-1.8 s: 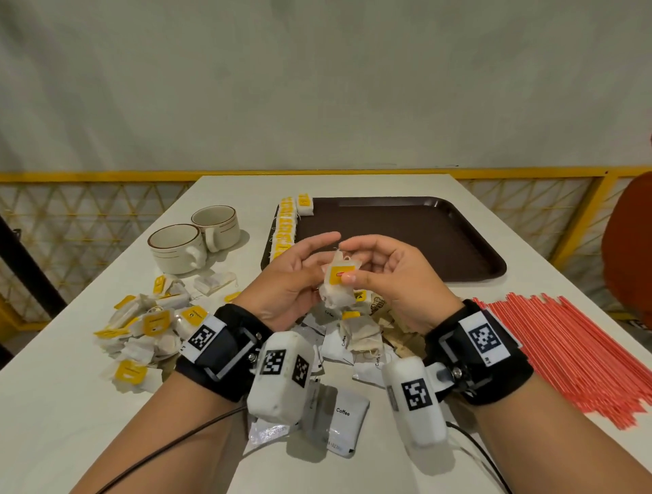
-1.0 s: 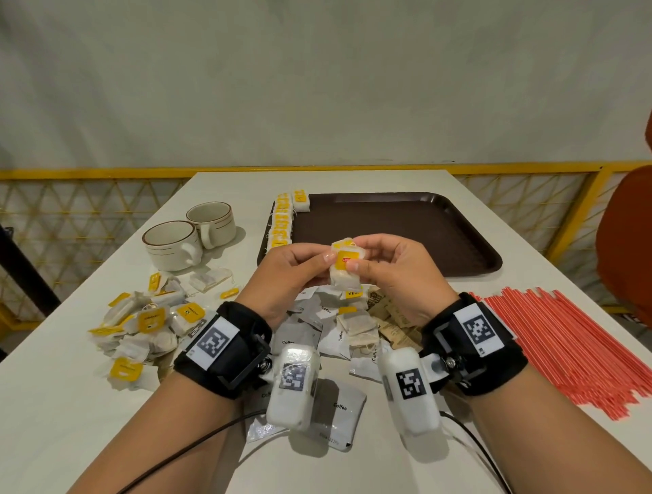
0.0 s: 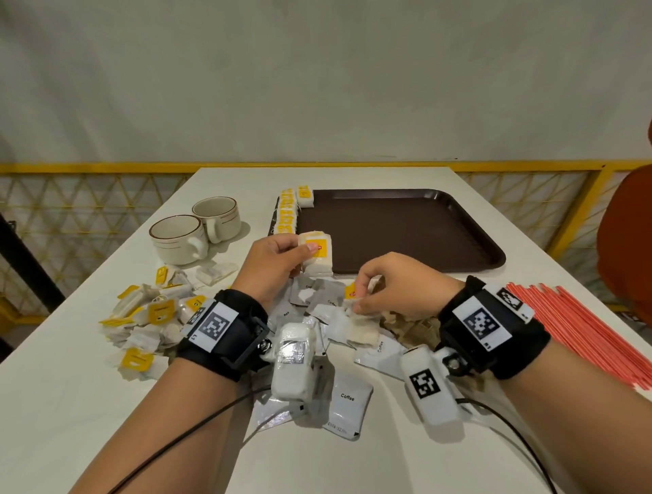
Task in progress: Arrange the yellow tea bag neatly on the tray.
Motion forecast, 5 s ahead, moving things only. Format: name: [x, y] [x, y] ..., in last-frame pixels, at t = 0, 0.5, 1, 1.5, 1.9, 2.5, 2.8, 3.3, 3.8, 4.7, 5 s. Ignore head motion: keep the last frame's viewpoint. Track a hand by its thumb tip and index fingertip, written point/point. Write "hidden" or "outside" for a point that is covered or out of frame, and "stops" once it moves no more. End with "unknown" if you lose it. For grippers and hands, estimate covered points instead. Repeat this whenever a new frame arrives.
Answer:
small stack of yellow-tagged tea bags: [317, 253] [325, 257] [322, 255] [328, 251] [327, 258] [299, 242] [310, 245] [315, 245] [326, 256] [329, 264] [315, 258]
yellow-tagged tea bag: [361, 324] [335, 306] [331, 310] [331, 310] [331, 310] [333, 274] [345, 249] [323, 252] [329, 263] [330, 270] hidden
yellow-tagged tea bag: [370, 329] [371, 325] [371, 320] [334, 269] [328, 262] hidden hidden hidden hidden hidden hidden
left hand: [316, 244]/[318, 251] [325, 250]/[330, 253] [321, 248]/[325, 252] [331, 244]/[338, 249] [328, 253]/[330, 250] [300, 237]/[299, 238] [308, 243]/[308, 242] [316, 243]/[321, 236] [320, 251]/[327, 247] [323, 251]/[327, 247] [317, 256]/[313, 248]
right hand: [351, 306]/[362, 302] [351, 271]/[348, 275] [372, 321]/[360, 300] [340, 266]/[337, 239] [334, 253]/[337, 233] [337, 279]/[335, 252] [339, 239]/[337, 219] [322, 245]/[316, 223] [328, 255]/[324, 231] [330, 254]/[327, 239] [350, 283]/[354, 277]

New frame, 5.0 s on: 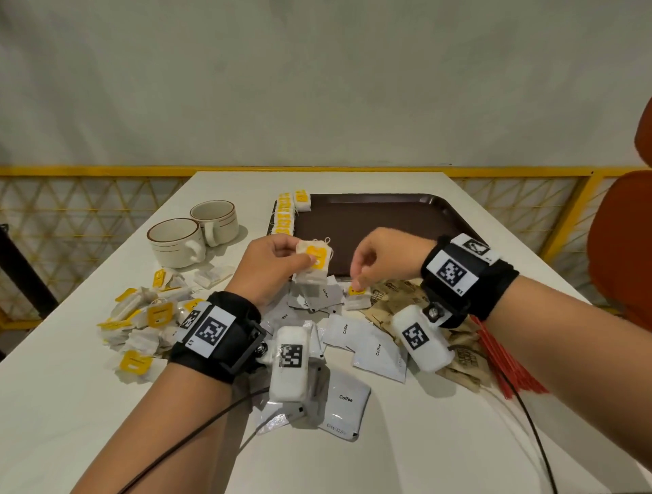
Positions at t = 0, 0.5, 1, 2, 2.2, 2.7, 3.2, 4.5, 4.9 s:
small stack of yellow-tagged tea bags: [313, 261] [307, 256] [305, 198] [306, 205] stops
tea bag with yellow TEA tag: [358, 296] [355, 268] [333, 209] [308, 213] [302, 214] stops
left hand: [315, 259]/[312, 251] [305, 253]/[307, 244] [299, 194]/[302, 186] [299, 196]/[303, 193] [292, 194]/[295, 193] [295, 192]/[297, 192] [297, 194]/[287, 194] [294, 198]/[287, 198] unknown
right hand: [348, 285]/[352, 279] [359, 268]/[362, 268] [339, 222]/[337, 213] [305, 211]/[309, 200] [305, 197]/[313, 195] [308, 204]/[308, 198] [310, 207]/[313, 202] stops

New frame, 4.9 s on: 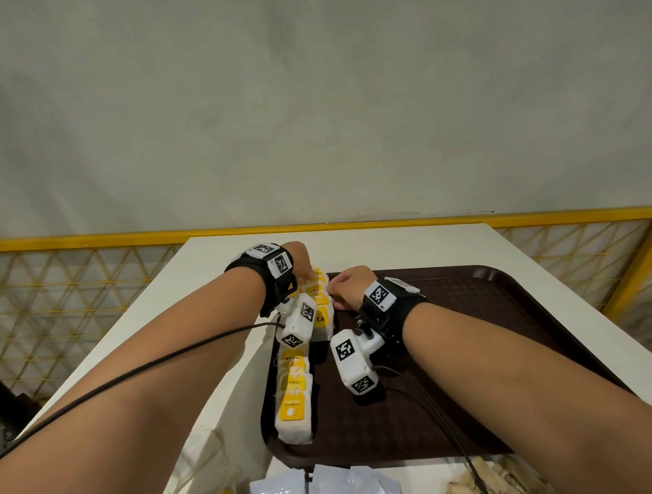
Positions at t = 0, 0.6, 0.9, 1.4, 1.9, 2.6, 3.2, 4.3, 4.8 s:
right hand: [329, 292]/[328, 291] [331, 295]/[328, 287] [328, 296]/[324, 293] [332, 301]/[329, 295] [328, 308]/[329, 297] [326, 313]/[332, 299] [325, 325]/[331, 320] [319, 335]/[329, 324] [325, 308]/[326, 295]

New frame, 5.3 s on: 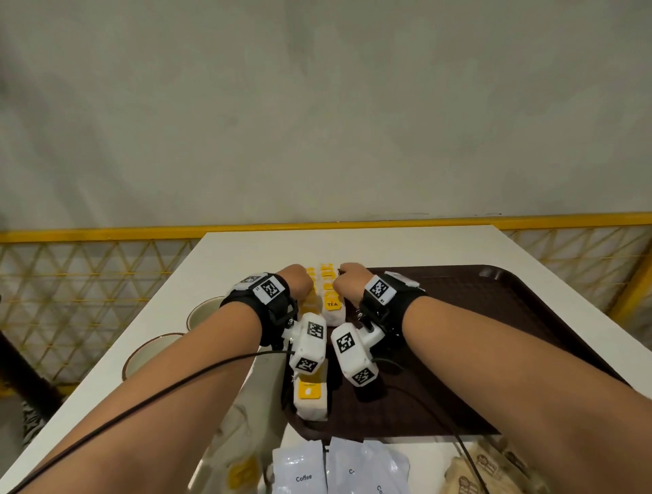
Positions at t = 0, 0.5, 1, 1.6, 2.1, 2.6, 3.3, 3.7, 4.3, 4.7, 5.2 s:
small stack of yellow-tagged tea bags: hidden hidden hidden hidden [292, 461] [368, 488] outside [381, 484] outside outside outside
left hand: [303, 282]/[304, 289] [217, 445]/[243, 419] outside outside [282, 465]/[278, 468] [359, 488]/[362, 478] [360, 490]/[359, 481] outside/[344, 457] [362, 485]/[348, 449] outside/[350, 477] outside/[358, 484]
right hand: [336, 283]/[338, 274] [264, 436]/[246, 409] [217, 457]/[211, 454] outside [334, 486]/[292, 445] outside/[384, 458] outside/[394, 489] [416, 469]/[414, 431] outside outside/[389, 469] outside/[394, 488]

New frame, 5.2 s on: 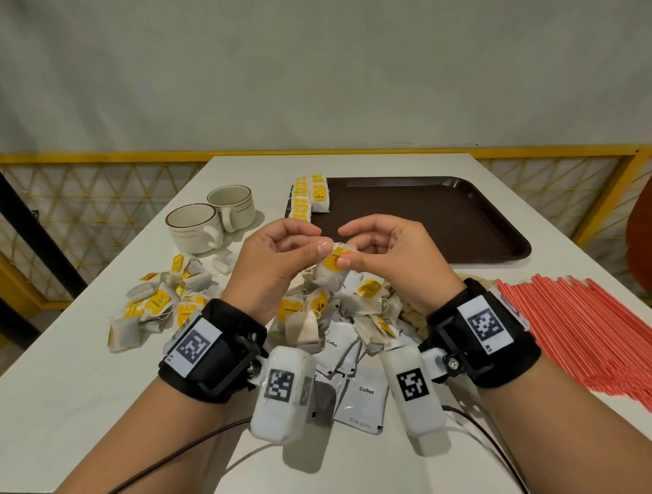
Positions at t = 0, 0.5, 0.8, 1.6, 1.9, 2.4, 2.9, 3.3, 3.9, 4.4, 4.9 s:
small stack of yellow-tagged tea bags: [333, 265] [313, 241] [306, 242] [308, 243] [320, 247] [310, 250] [315, 251] [315, 252] [314, 247] [322, 254] [314, 251]
yellow-tagged tea bag: [365, 296] [365, 296] [365, 294] [358, 271] [319, 259] hidden hidden hidden hidden hidden hidden
yellow-tagged tea bag: hidden hidden hidden [361, 305] [361, 305] [363, 303] [358, 291] [360, 282] [327, 270] [325, 268] hidden
left hand: [326, 247]/[319, 230] [311, 234]/[307, 227] [302, 233]/[301, 228] [303, 234]/[306, 230] [309, 240]/[316, 233] [308, 247]/[306, 234] [313, 248]/[311, 237] [315, 251]/[310, 234] [318, 248]/[310, 239] [326, 252]/[316, 238] [313, 248]/[306, 234]
right hand: [337, 262]/[339, 233] [368, 232]/[367, 215] [376, 284]/[356, 269] [362, 262]/[351, 248] [323, 252]/[319, 220] [375, 303]/[360, 286] [359, 289]/[351, 276] [375, 270]/[354, 275] [331, 264]/[326, 238] [328, 249]/[328, 246] [362, 299]/[361, 295]

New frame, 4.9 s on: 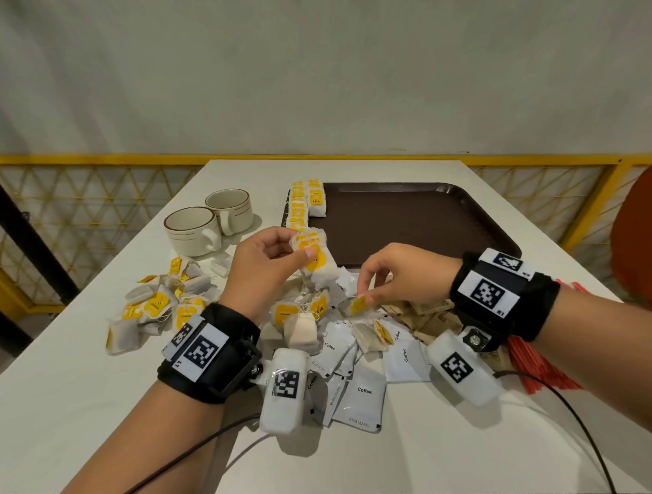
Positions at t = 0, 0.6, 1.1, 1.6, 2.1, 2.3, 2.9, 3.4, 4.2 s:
small stack of yellow-tagged tea bags: [314, 255] [309, 243] [321, 196] [317, 204] [319, 208] stops
yellow-tagged tea bag: [357, 307] [354, 263] [343, 212] [318, 217] stops
left hand: [312, 251]/[306, 238] [303, 238]/[295, 229] [318, 191]/[317, 187] [318, 210]/[317, 205] [318, 209]/[320, 204] [306, 194]/[307, 191] [312, 197]/[306, 197] [310, 199]/[304, 201] [311, 205]/[301, 207]
right hand: [360, 302]/[358, 297] [355, 259]/[344, 248] [341, 208]/[341, 209] [319, 202]/[318, 204] [342, 210]/[336, 208] [344, 214]/[337, 215] [331, 213]/[322, 213] [332, 211]/[323, 212] [325, 226]/[331, 217]

